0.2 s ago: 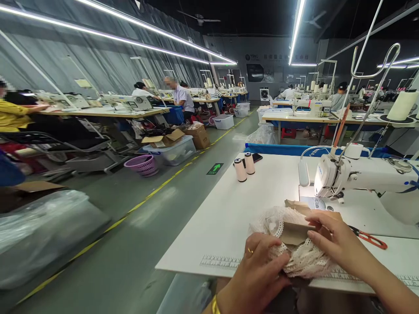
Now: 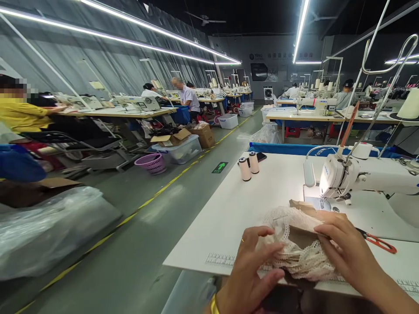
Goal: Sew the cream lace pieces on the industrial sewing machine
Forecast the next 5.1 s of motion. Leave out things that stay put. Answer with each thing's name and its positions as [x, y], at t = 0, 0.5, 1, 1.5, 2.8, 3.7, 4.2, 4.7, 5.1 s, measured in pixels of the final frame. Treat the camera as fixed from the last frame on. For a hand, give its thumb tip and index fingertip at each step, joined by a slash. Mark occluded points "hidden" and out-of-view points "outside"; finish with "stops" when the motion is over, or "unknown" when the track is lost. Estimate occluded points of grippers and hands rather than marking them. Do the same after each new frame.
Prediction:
stack of cream lace pieces: [298, 247] [292, 244] [304, 241] [306, 242] [305, 249] [312, 249] [310, 242] [313, 224] [307, 222]
brown paper pattern piece: [304, 235] [311, 235] [318, 295] [313, 296] [322, 224] [321, 255] [320, 251] [305, 241] [302, 239]
white tie string: hidden hidden [350, 270] [346, 271] hidden [319, 235] hidden hidden hidden
left hand: [281, 269]/[284, 246] [263, 231]/[272, 210] [281, 255]/[292, 240] [303, 260]/[304, 250] [319, 307]/[330, 279] [303, 263]/[308, 270] [309, 268]/[309, 272] [309, 233]/[306, 219] [286, 215]/[275, 200]
right hand: [323, 235]/[313, 233] [341, 253]/[333, 244] [354, 283]/[345, 289] [356, 288]/[342, 290] [346, 241]/[340, 224] [328, 251]/[314, 261] [309, 215]/[309, 217] unknown

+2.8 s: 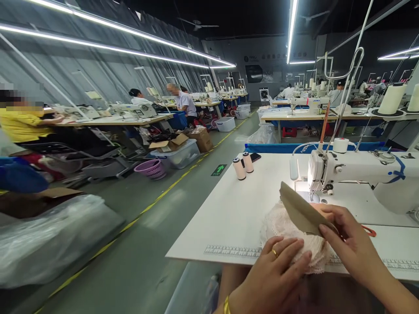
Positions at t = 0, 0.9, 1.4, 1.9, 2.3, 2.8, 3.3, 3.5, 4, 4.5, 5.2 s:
stack of cream lace pieces: [291, 235] [298, 236] [298, 231] [300, 215] [295, 213] [282, 230] [276, 251] [286, 262] [294, 263] [303, 267] [295, 251]
brown paper pattern piece: [304, 212] [305, 241] [307, 238] [292, 230] [290, 229] [274, 252] [257, 250] [268, 258] [275, 264] [283, 272] [285, 264]
white tie string: hidden [304, 223] hidden hidden hidden hidden [318, 238] [311, 245] [315, 248] hidden hidden
left hand: [301, 283]/[311, 259] [290, 248]/[294, 254] [294, 252]/[295, 256] [296, 222]/[294, 211] [274, 207]/[264, 195] [286, 262]/[285, 230] [270, 249]/[275, 231] [275, 262]/[291, 249] [285, 276]/[299, 262] [291, 286]/[306, 263] [283, 262]/[283, 253]
right hand: [324, 225]/[319, 211] [312, 237]/[299, 246] [298, 207]/[298, 210] unknown

